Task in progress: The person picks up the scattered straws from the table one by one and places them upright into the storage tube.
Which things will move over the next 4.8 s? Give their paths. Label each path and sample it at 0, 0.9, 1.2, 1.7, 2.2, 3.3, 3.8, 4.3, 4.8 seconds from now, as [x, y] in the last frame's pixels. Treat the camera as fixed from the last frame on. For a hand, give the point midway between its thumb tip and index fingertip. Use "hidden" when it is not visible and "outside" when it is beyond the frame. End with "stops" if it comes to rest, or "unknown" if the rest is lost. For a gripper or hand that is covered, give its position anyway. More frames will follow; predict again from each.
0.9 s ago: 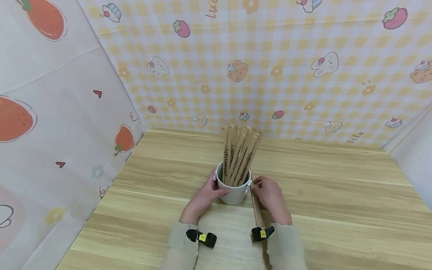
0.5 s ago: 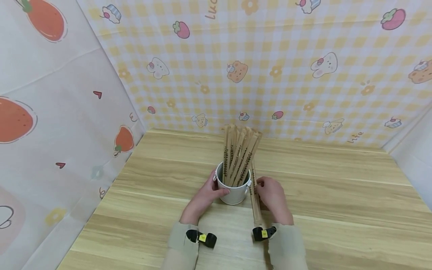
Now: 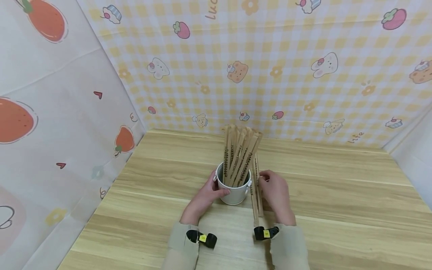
straw in brown paper wrapper: [259, 185] [269, 155] [277, 149] [291, 146] [268, 151] [250, 159] [249, 160] hidden hidden
right hand: [259, 177] [269, 160] [274, 158] [280, 156] [263, 159] [249, 170] [248, 172] [253, 169] [255, 174]

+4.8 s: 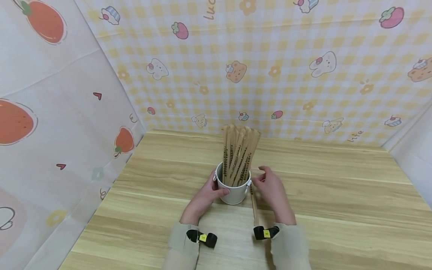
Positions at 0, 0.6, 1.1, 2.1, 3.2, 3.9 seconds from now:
straw in brown paper wrapper: [252, 197] [252, 197] [255, 197] [259, 186] [286, 147] [249, 157]
right hand: [255, 173] [252, 180] [253, 184] [258, 176] [277, 157] [249, 167]

